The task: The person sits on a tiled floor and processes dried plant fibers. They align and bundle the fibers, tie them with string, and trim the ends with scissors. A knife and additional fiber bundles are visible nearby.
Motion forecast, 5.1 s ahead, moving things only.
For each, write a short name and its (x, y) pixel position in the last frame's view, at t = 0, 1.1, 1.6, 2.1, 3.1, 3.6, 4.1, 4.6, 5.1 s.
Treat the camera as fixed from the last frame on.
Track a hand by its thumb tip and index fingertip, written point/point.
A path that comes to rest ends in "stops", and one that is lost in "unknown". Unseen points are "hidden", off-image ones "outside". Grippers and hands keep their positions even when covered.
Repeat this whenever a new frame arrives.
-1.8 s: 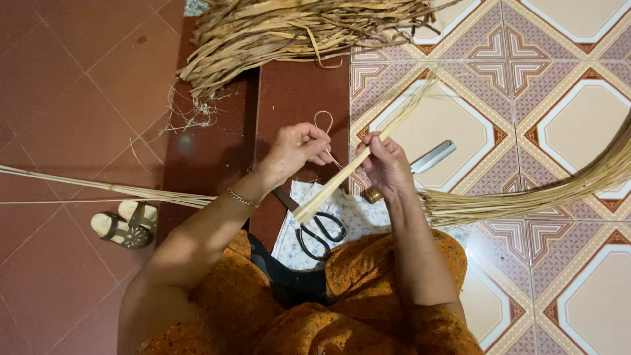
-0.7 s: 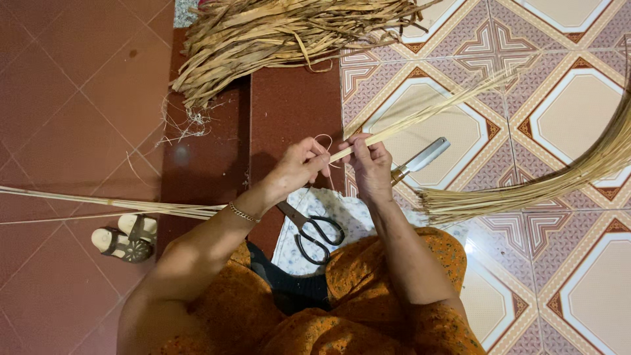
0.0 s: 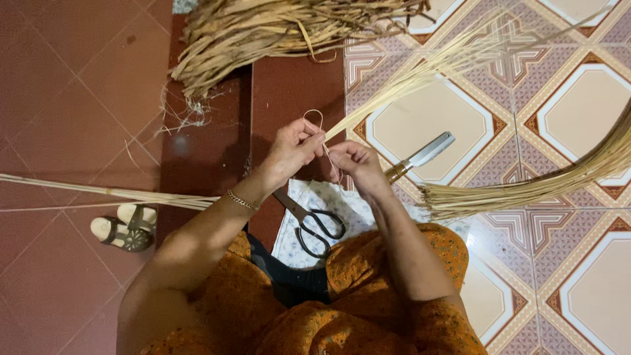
thin bundle of pale fibers: (404, 89) (387, 82) (410, 122) (401, 85) (370, 96) (378, 93) (378, 79) (380, 77) (378, 68)
thin tying string: (324, 146) (324, 144) (325, 154) (327, 147) (322, 149) (324, 146) (335, 159) (332, 159) (328, 159)
left hand: (323, 136)/(322, 138) (317, 135)/(315, 135) (332, 157)/(329, 160) (331, 152)/(331, 153) (323, 153)/(322, 150) (306, 147)/(301, 135) (322, 169)/(329, 159) (321, 160)/(320, 162) (324, 154)/(320, 157)
right hand: (332, 154)/(329, 155) (335, 155)/(333, 152) (337, 147)/(338, 143) (341, 150)/(340, 139) (338, 156)/(332, 152) (341, 155)/(339, 150) (340, 159)/(338, 153) (342, 160)/(339, 153) (335, 163)/(332, 157)

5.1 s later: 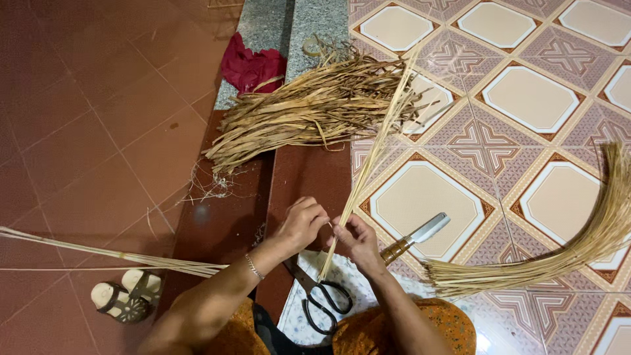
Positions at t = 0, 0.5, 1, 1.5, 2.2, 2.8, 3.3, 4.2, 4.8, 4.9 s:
thin bundle of pale fibers: (375, 153) (375, 164) (375, 168) (367, 168) (372, 173) (366, 173) (364, 175) (369, 185) (409, 166) (418, 161)
thin tying string: (330, 224) (336, 235) (338, 228) (335, 222) (341, 222) (339, 225) (334, 232) hidden hidden hidden
left hand: (327, 220)/(323, 222) (330, 238)/(329, 242) (326, 231)/(327, 231) (329, 216)/(328, 219) (338, 220)/(337, 222) (333, 225)/(334, 231) (323, 234)/(320, 239) (330, 236)/(330, 231) (360, 219)/(362, 224) (373, 208)/(375, 212)
right hand: (337, 228)/(334, 222) (344, 226)/(342, 218) (343, 227)/(340, 220) (341, 227)/(338, 217) (344, 227)/(341, 215) (343, 224)/(338, 212) (342, 223)/(336, 213) (345, 218)/(338, 211) (391, 200)/(390, 193) (431, 205)/(437, 198)

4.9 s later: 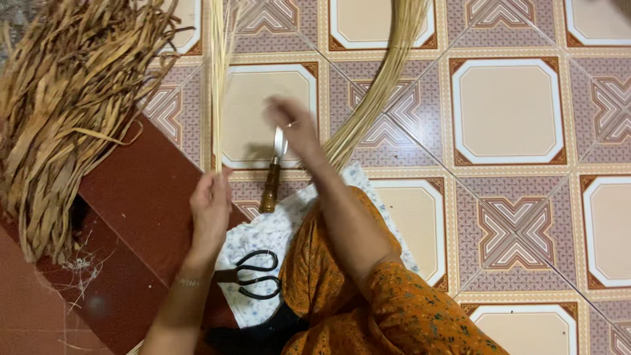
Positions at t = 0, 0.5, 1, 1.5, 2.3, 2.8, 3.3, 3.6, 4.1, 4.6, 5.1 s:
thin bundle of pale fibers: (218, 84) (318, 35) (357, 50) (365, 35) (367, 58) stops
thick curved bundle of fine fibers: (396, 59) (396, 59) (402, 20) (419, 27) (419, 87) stops
bunch of wide brown dried strips: hidden hidden hidden hidden hidden (109, 147) (123, 149) (107, 150) (195, 180) (188, 188) (217, 193)
left hand: (222, 175)/(232, 172) (300, 130)/(302, 122) (329, 138)/(324, 131) (358, 134)/(350, 133) (218, 175)/(215, 171) (110, 197)/(51, 164) (112, 196)/(93, 187) (94, 185)/(84, 175) (211, 206)/(190, 179) (194, 218)/(182, 208) (203, 222)/(211, 219)
right hand: (271, 115)/(272, 100) (364, 109)/(397, 102) (356, 105)/(388, 91) (406, 98)/(427, 78) (246, 153)/(246, 145) (235, 179)/(235, 172) (235, 176)/(234, 169) (238, 175)/(236, 168) (238, 178)/(237, 172) (242, 181)/(239, 174) (221, 149)/(216, 168)

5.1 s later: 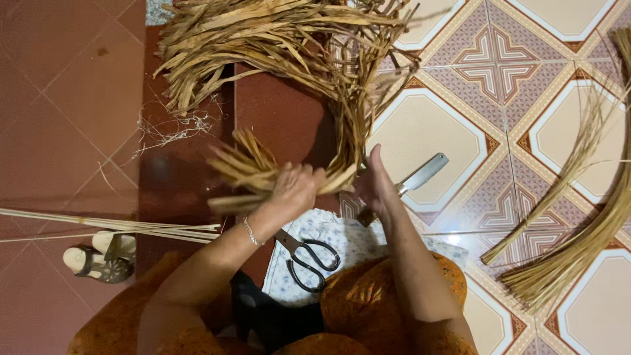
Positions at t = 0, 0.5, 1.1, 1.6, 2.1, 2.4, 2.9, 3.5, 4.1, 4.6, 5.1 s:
bunch of wide brown dried strips: (340, 173) (374, 211) (359, 139) (350, 150) (324, 169) (311, 175) stops
knife with wooden handle: (402, 187) (402, 187) (402, 187) (419, 176) (481, 201) (500, 217) (500, 211) stops
large black scissors: (293, 245) (293, 245) (293, 245) (293, 245) (293, 245) (293, 245) (289, 251) (285, 259) (414, 189) (437, 182) (424, 180)
left hand: (305, 181)/(311, 184) (311, 244)/(318, 244) (302, 183)/(304, 141) (292, 210)/(304, 197) (256, 204)/(238, 173) (250, 198)/(242, 170) (271, 194)/(262, 172) (258, 179)/(262, 179) (309, 238)/(307, 228) (285, 226)/(283, 222) (327, 246)/(332, 225)
right hand: (376, 145)/(347, 150) (428, 132)/(414, 125) (424, 136)/(425, 139) (383, 183)/(410, 179) (466, 205)/(495, 199) (449, 191)/(467, 189) (307, 253)/(308, 241) (303, 262)/(306, 236) (431, 176)/(408, 163) (453, 168)/(426, 157) (448, 166)/(423, 160)

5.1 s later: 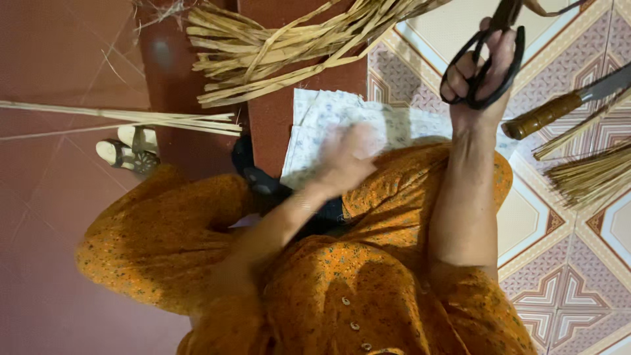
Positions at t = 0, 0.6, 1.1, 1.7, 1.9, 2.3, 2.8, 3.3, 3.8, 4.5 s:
large black scissors: (498, 28) (494, 27) (495, 27) (483, 37) (458, 38) (462, 27) (471, 38) (486, 48) (434, 59) (482, 41)
single brown dried strip: hidden hidden hidden hidden hidden hidden (325, 15) (325, 15) (338, 5) (352, 56)
left hand: (349, 149)/(356, 125) (277, 104)/(258, 75) (265, 109)/(252, 92) (264, 188)/(255, 159) (260, 164)/(245, 141) (239, 149)/(227, 122) (315, 133)/(311, 104) (256, 59)/(246, 48) (251, 42)/(258, 46) (367, 60)/(359, 49)
right hand: (520, 35)/(485, 32) (513, 41)/(480, 34) (510, 38)/(480, 35) (500, 31)/(476, 35) (476, 34)/(455, 41) (471, 32)/(454, 32) (470, 51)/(465, 43) (470, 51)/(475, 47) (445, 62)/(417, 67) (484, 44)/(451, 52)

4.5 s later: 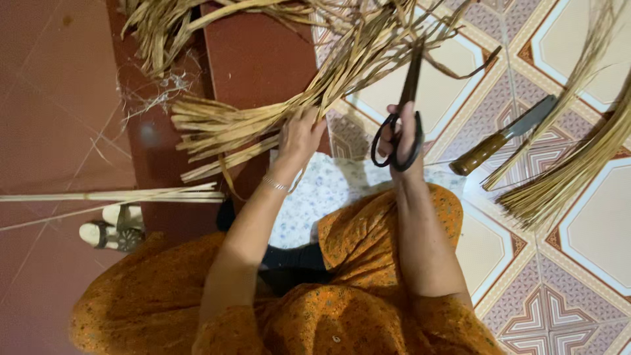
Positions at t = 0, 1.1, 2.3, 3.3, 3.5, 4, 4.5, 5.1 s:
large black scissors: (405, 106) (368, 138) (386, 123) (430, 117) (420, 118) (393, 116) (418, 113) (417, 112)
single brown dried strip: (311, 123) (311, 131) (322, 144) (329, 177) stops
single brown dried strip: hidden hidden hidden (332, 74) (340, 67) (361, 103) (393, 130) (394, 122)
left hand: (324, 124)/(316, 116) (315, 85)/(322, 88) (351, 102)/(353, 105) (331, 104)/(325, 93) (326, 87)/(326, 84) (343, 124)/(348, 120) (330, 162)/(332, 164) (345, 142)/(346, 148)
right hand: (411, 105)/(390, 112) (376, 142)/(361, 135) (394, 126)/(371, 128) (443, 117)/(410, 119) (433, 117)/(401, 122) (378, 118)/(377, 119) (394, 120)/(408, 107) (392, 120)/(405, 104)

